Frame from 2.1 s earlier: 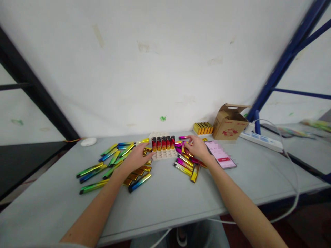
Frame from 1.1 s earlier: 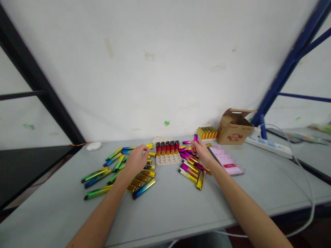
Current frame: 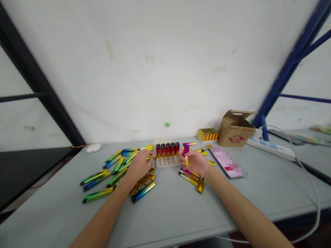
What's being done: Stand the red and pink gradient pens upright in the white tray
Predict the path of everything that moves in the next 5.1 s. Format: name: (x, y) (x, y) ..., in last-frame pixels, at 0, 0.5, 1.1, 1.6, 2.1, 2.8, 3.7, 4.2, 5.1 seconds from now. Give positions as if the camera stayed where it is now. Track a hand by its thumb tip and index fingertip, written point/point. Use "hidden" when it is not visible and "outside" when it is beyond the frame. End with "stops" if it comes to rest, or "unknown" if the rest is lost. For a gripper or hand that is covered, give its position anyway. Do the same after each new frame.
pink and gold gradient lighter: (187, 154) (185, 152) (187, 153) (187, 154) (189, 154) (184, 155) (183, 154) (183, 154) (179, 152)
right hand: (185, 156)/(181, 154) (185, 153)/(181, 152) (188, 142)/(188, 156) (187, 146)/(190, 158) (189, 145)/(191, 158) (182, 148)/(184, 157) (182, 148)/(178, 150) (181, 148)/(175, 151) (178, 154)/(177, 150)

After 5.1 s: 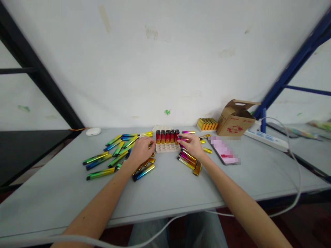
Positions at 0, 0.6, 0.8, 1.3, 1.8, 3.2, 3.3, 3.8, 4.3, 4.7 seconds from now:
pink and gold gradient lighter: hidden hidden hidden (185, 142) (186, 142) (190, 136) (190, 136) (181, 159) (182, 180) (182, 183)
left hand: (155, 143)/(155, 145) (155, 143)/(155, 145) (155, 143)/(155, 145) (155, 144)/(155, 146) (153, 142)/(155, 144) (152, 139)/(154, 140) (151, 138)/(153, 138) (168, 150)/(168, 149) (171, 155)/(173, 152) (184, 189)/(184, 183)
right hand: (177, 140)/(176, 136) (179, 140)/(179, 135) (181, 139)/(180, 133) (185, 140)/(183, 143) (182, 144)/(183, 147) (191, 127)/(184, 133) (191, 127)/(183, 133) (180, 135)/(175, 137) (179, 136)/(177, 138) (180, 137)/(178, 138)

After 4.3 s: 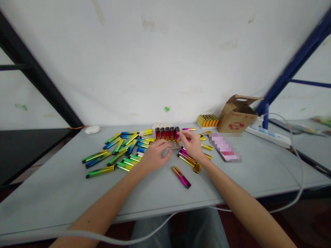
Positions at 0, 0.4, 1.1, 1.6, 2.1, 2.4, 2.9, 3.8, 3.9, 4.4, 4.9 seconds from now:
pink and gold gradient lighter: (182, 177) (182, 180) (163, 140) (162, 139) (151, 139) (153, 142) (153, 142) (161, 141) (162, 141) (168, 143) (172, 139)
left hand: (171, 152)/(173, 150) (184, 186)/(184, 180) (164, 135)/(166, 144) (164, 137)/(166, 140) (148, 128)/(154, 141) (153, 132)/(154, 145) (153, 132)/(154, 145) (162, 137)/(166, 139) (165, 138)/(165, 140) (173, 147)/(174, 146) (173, 145)/(172, 145)
right hand: (179, 133)/(177, 135) (180, 134)/(177, 135) (180, 134)/(174, 134) (179, 134)/(176, 136) (186, 133)/(183, 134) (182, 139)/(180, 141) (181, 140)/(180, 143) (183, 136)/(181, 139) (184, 135)/(181, 136) (173, 142)/(170, 138) (175, 138)/(174, 133)

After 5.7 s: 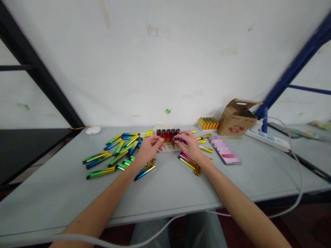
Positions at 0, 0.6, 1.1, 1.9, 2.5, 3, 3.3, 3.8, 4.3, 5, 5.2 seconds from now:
left hand: (167, 138)/(162, 142) (167, 138)/(163, 143) (168, 139)/(164, 144) (168, 141)/(164, 144) (169, 152)/(170, 152) stops
right hand: (176, 141)/(173, 138) (175, 139)/(172, 135) (174, 138)/(170, 135) (186, 137)/(183, 136) (181, 140)/(176, 134) (184, 136)/(182, 130) (184, 142)/(183, 136) (184, 142)/(182, 138) stops

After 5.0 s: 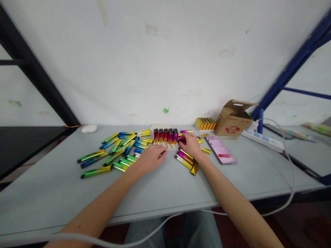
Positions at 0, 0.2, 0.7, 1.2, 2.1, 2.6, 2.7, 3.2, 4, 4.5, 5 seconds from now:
pink and gold gradient lighter: (183, 139) (183, 139) (184, 138) (186, 130) (184, 137) (189, 137) (189, 137) (188, 137) (188, 138) (187, 138) (185, 139)
right hand: (181, 142)/(180, 138) (180, 142)/(179, 139) (181, 140)/(180, 137) (189, 126)/(188, 128) (182, 133)/(179, 137) (189, 127)/(191, 141) (188, 127)/(191, 141) (186, 129)/(189, 140) (187, 128)/(189, 141) (186, 129)/(187, 140) (183, 132)/(185, 142)

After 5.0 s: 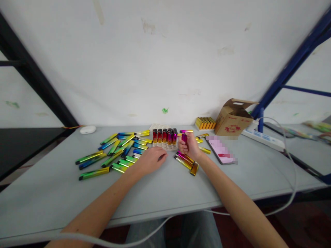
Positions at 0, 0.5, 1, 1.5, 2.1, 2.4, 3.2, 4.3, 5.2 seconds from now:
pink and gold gradient lighter: (184, 139) (181, 139) (179, 140) (172, 138) (169, 139) (166, 140) stops
left hand: (166, 155)/(165, 158) (166, 155)/(167, 157) (166, 154)/(167, 157) (164, 152)/(166, 153) (160, 149)/(161, 150) (161, 149)/(162, 151) (161, 150)/(160, 151) (163, 154)/(163, 157) (163, 155)/(163, 157)
right hand: (183, 132)/(184, 142) (181, 133)/(178, 137) (178, 136)/(172, 136) (171, 138)/(174, 131) (170, 138)/(168, 134) (167, 140)/(165, 137) (184, 132)/(183, 126) (186, 137)/(185, 132) (184, 140)/(182, 137)

